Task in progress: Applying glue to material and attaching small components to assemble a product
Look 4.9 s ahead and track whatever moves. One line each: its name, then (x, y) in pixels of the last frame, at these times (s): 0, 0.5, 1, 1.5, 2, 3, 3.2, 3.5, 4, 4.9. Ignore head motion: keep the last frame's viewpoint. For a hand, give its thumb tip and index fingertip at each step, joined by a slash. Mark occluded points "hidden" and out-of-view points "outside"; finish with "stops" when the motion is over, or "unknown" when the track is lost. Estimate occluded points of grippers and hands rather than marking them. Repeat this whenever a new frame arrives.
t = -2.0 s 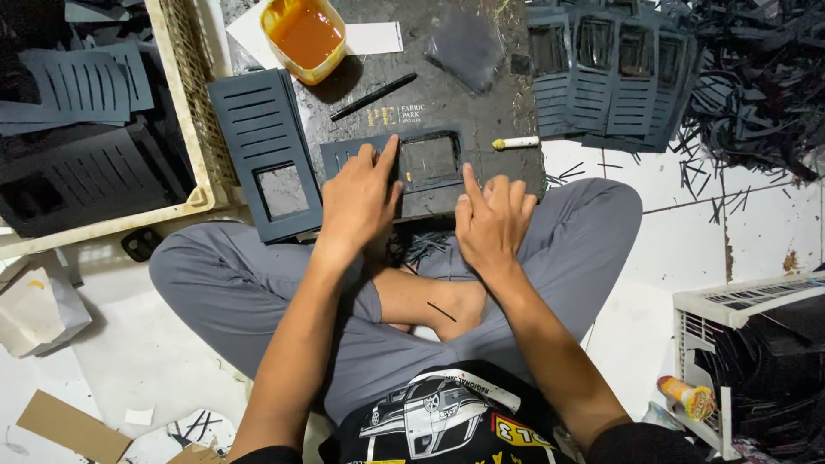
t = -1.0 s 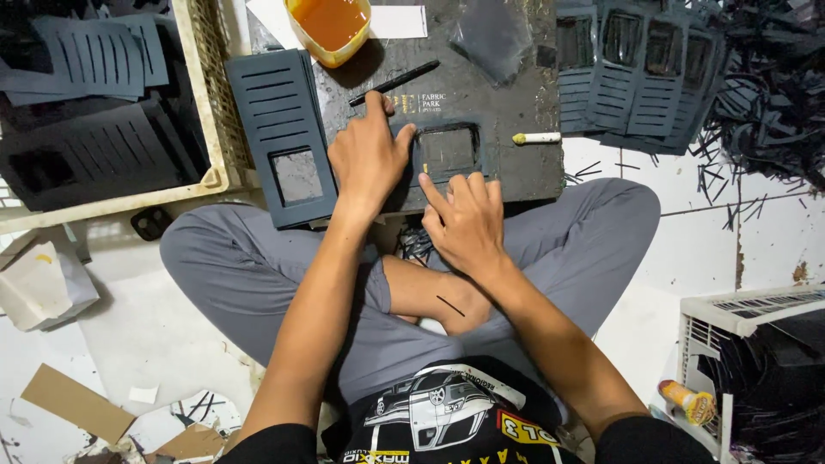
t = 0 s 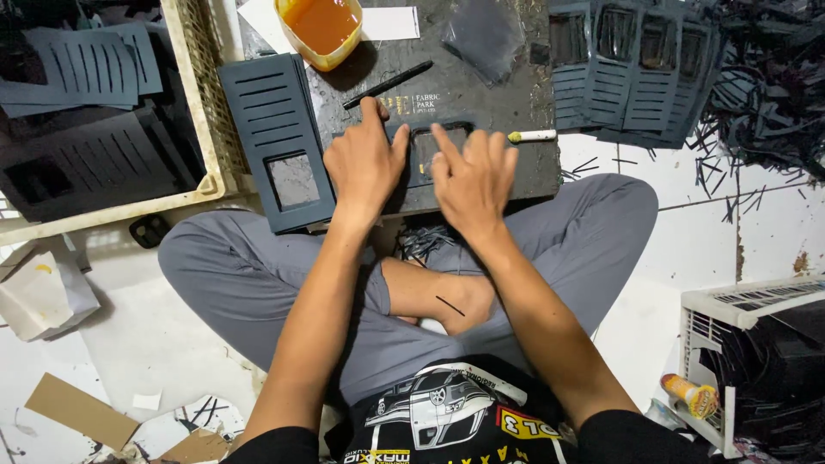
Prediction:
grey slotted wallet panel with window: (410, 159) (405, 150) (427, 138) (521, 196) (645, 67) (621, 62) stops
grey slotted wallet panel with window: (276, 140) (276, 140) (276, 140) (276, 140) (276, 140) (285, 141) (288, 141) (283, 147) (309, 136) (389, 157)
left hand: (403, 128)/(377, 117) (397, 128)/(391, 111) (411, 137)/(400, 134) (454, 211)/(453, 199) (414, 182)/(414, 170) (339, 164)/(291, 133) (335, 162)/(291, 131) (316, 156)/(287, 134) (300, 150)/(306, 150) (410, 188)/(409, 131)
right hand: (439, 153)/(433, 129) (496, 160)/(494, 135) (458, 221)/(449, 210) (541, 208)/(536, 195) (681, 49)/(665, 53) (500, 196)/(498, 182) (487, 200)/(482, 187) (488, 203)/(482, 191) (379, 243)/(387, 193) (523, 149)/(523, 118)

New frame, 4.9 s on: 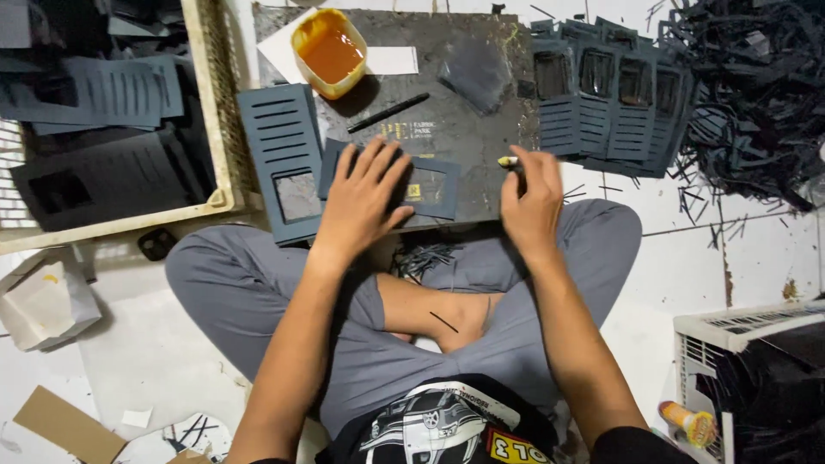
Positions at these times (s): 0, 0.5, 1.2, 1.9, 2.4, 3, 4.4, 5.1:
white glue applicator stick: (514, 161) (550, 157) (426, 98) (333, 47) (370, 64) (529, 126) (470, 161) (470, 167)
left hand: (408, 208)/(408, 156) (426, 198)/(406, 153) (416, 196)/(404, 151) (421, 192)/(403, 155) (423, 190)/(406, 148) (426, 193)/(415, 147) (432, 190)/(427, 150) (431, 191)/(426, 150)
right hand: (510, 175)/(511, 147) (560, 157)/(549, 152) (432, 105)/(440, 87) (336, 42)/(334, 36) (380, 60)/(376, 56) (551, 111)/(527, 129) (476, 168)/(476, 160) (477, 172)/(475, 167)

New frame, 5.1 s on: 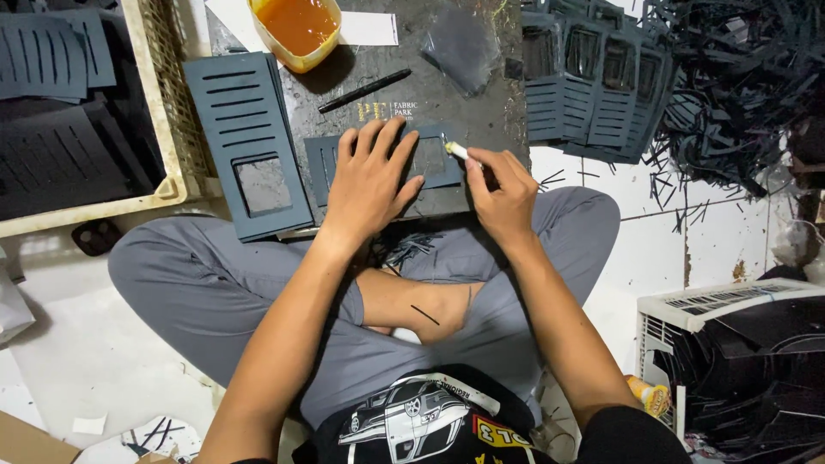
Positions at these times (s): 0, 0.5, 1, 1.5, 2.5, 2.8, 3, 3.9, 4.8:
white glue applicator stick: (463, 153) (459, 164) (462, 186) (432, 191) (466, 120) (329, 46) (286, 19) (373, 73) (414, 138)
left hand: (418, 178)/(414, 133) (420, 186)/(413, 134) (400, 189)/(395, 133) (390, 191)/(380, 137) (385, 191)/(375, 134) (387, 195)/(380, 141) (384, 188)/(380, 145) (383, 188)/(378, 134) (386, 179)/(376, 130)
right hand: (470, 160)/(468, 154) (464, 170)/(461, 165) (467, 194)/(462, 189) (437, 199)/(431, 194) (479, 122)/(494, 103) (342, 51)/(337, 35) (287, 19)/(285, 7) (392, 62)/(382, 53) (430, 138)/(427, 132)

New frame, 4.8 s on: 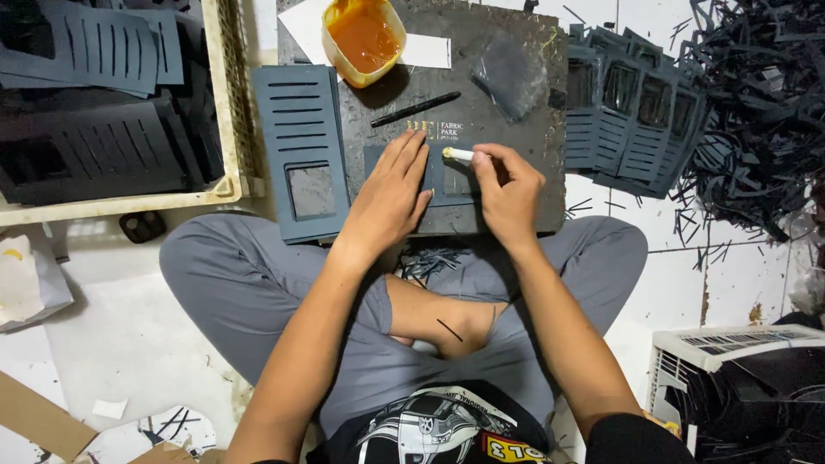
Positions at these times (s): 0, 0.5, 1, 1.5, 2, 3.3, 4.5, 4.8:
white glue applicator stick: (462, 155) (454, 161) (454, 191) (480, 191) (462, 159) (448, 160) (506, 178) (508, 170)
right hand: (476, 156)/(475, 150) (466, 159)/(464, 158) (466, 190)/(463, 189) (490, 193)/(490, 182) (469, 166)/(466, 158) (452, 168)/(450, 159) (516, 175)/(514, 175) (520, 172)/(517, 170)

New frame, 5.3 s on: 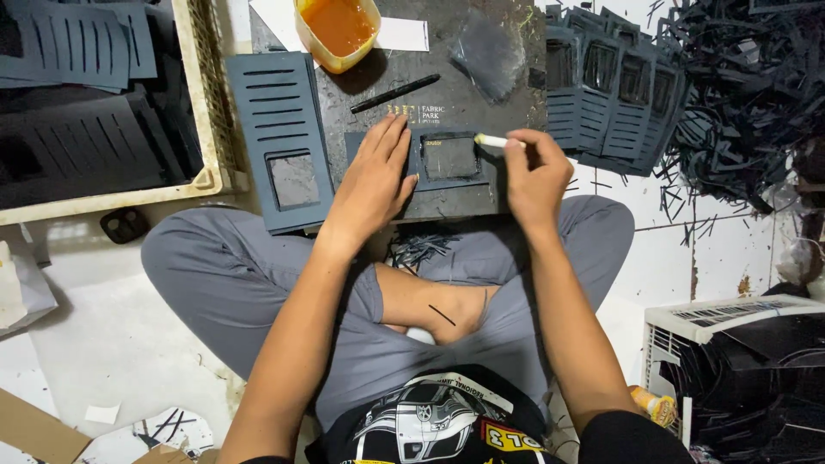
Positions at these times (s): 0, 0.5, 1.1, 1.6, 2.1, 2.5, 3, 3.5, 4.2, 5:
white glue applicator stick: (496, 140) (435, 143) (434, 151) (483, 175) (541, 154) (543, 152) stops
clear plastic film piece: hidden hidden hidden hidden hidden hidden (496, 117) (451, 176) (450, 193) (435, 183)
left hand: (414, 175)/(408, 129) (414, 177)/(406, 130) (414, 173)/(408, 128) (407, 167)/(410, 126) (413, 159)/(424, 128) (423, 157)/(442, 133) (438, 159)/(452, 148) (438, 169)/(450, 169) (458, 187)/(450, 183) (428, 164)/(430, 168)
right hand: (512, 147)/(507, 142) (444, 146)/(441, 141) (446, 150)/(442, 148) (498, 181)/(494, 178) (547, 160)/(544, 147) (502, 109)/(509, 91) (476, 152)/(475, 142) (451, 194)/(466, 177) (458, 208)/(455, 204) (493, 185)/(480, 195)

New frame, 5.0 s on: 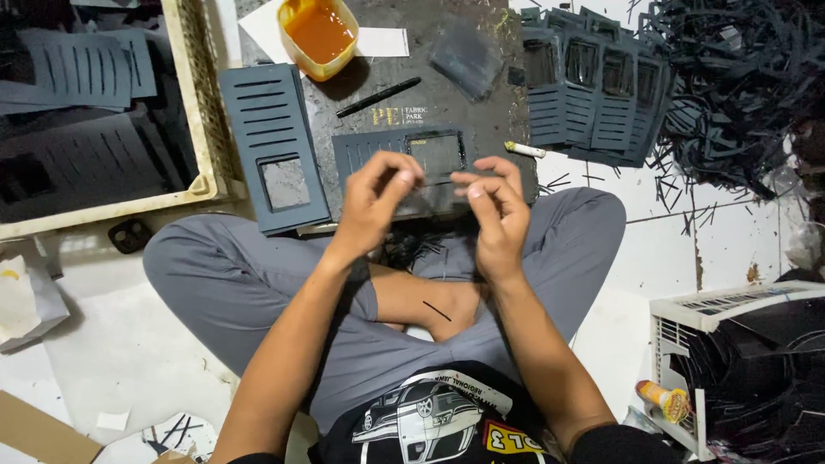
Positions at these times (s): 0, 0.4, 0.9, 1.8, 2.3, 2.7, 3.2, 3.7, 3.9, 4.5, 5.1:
clear plastic film piece: (419, 189) (369, 162) (388, 157) (448, 172) (447, 166) (446, 165) stops
clear plastic film piece: (459, 188) (500, 91) (475, 59) hidden hidden hidden hidden hidden hidden hidden hidden
left hand: (412, 172)/(414, 176) (322, 138)/(327, 140) (359, 142)/(361, 143) (423, 184)/(413, 198) (424, 184)/(410, 201) (422, 185)/(409, 201) (421, 185)/(408, 204) (421, 186)/(406, 204) (420, 187)/(406, 202) (405, 163)/(415, 142) (404, 164)/(413, 148)
right hand: (474, 189)/(464, 199) (531, 86)/(520, 71) (502, 113)/(507, 109) (476, 169)/(480, 180) (477, 169)/(485, 185) (475, 169)/(486, 187) (474, 169)/(485, 187) (473, 169)/(484, 189) (472, 171)/(485, 189) (435, 163)/(431, 142) (467, 158)/(462, 139)

